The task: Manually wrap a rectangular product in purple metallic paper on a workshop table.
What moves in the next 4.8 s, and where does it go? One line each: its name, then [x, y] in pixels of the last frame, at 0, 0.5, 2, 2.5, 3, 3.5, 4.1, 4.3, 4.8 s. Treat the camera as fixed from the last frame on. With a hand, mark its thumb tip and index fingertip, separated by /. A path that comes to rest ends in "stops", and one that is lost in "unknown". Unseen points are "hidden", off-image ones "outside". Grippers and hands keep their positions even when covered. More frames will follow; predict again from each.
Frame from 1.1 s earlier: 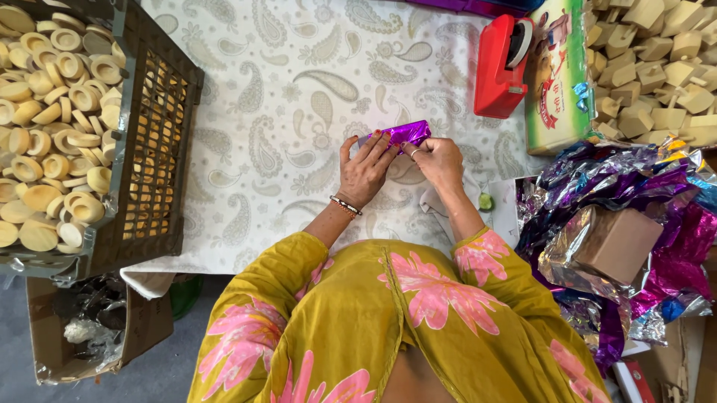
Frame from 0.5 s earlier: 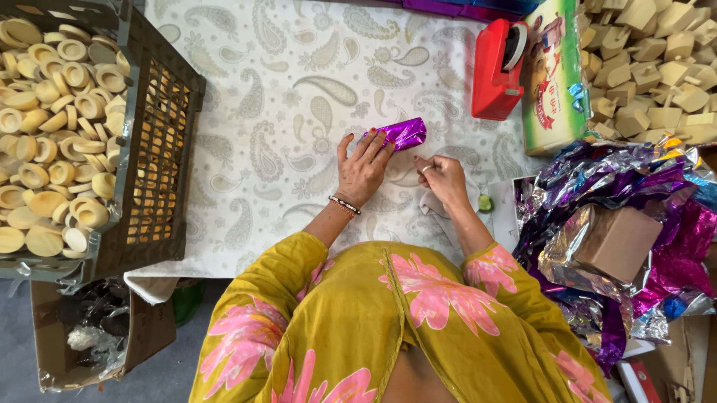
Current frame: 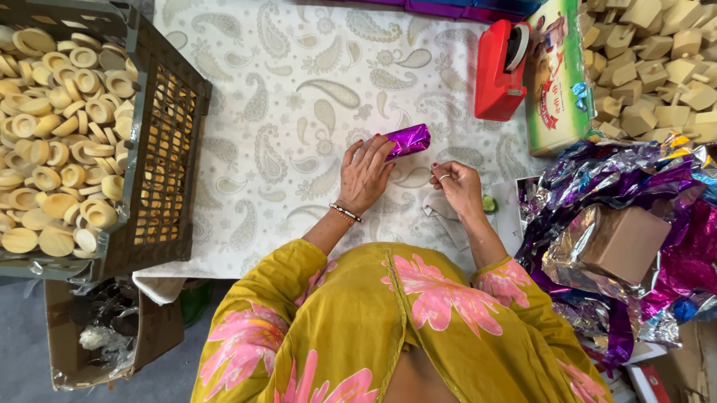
purple foil-wrapped box: [401, 142] [392, 132] [402, 147] [428, 178] [428, 149] [404, 159] [393, 158] [389, 159] [379, 153]
left hand: [392, 164]/[392, 142] [382, 151]/[346, 107] [377, 163]/[376, 134] [383, 191]/[407, 179] [361, 170]/[352, 147] [362, 170]/[363, 156] [374, 187]/[370, 176] [369, 182]/[364, 172] [357, 172]/[352, 163]
right hand: [435, 167]/[432, 172] [435, 168]/[431, 173] [460, 157]/[447, 160] [462, 155]/[442, 155] [473, 158]/[469, 152] [445, 170]/[448, 159] [431, 176]/[434, 163] [425, 178]/[429, 165] [408, 177]/[410, 169]

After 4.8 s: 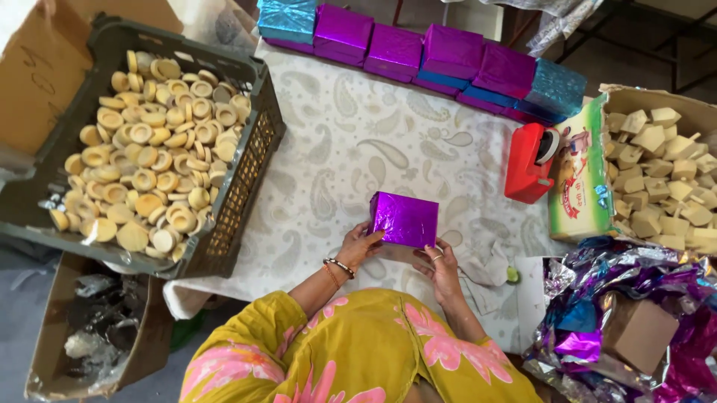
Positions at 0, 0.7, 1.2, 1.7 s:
purple foil-wrapped box: [404, 219] [394, 147] [399, 92] [399, 61]
left hand: [382, 233]/[377, 224] [370, 156]/[366, 153] [377, 95]/[376, 96] [380, 66]/[377, 66]
right hand: [429, 247]/[431, 239] [414, 239]/[427, 220] [412, 244]/[423, 226] [411, 243]/[422, 225]

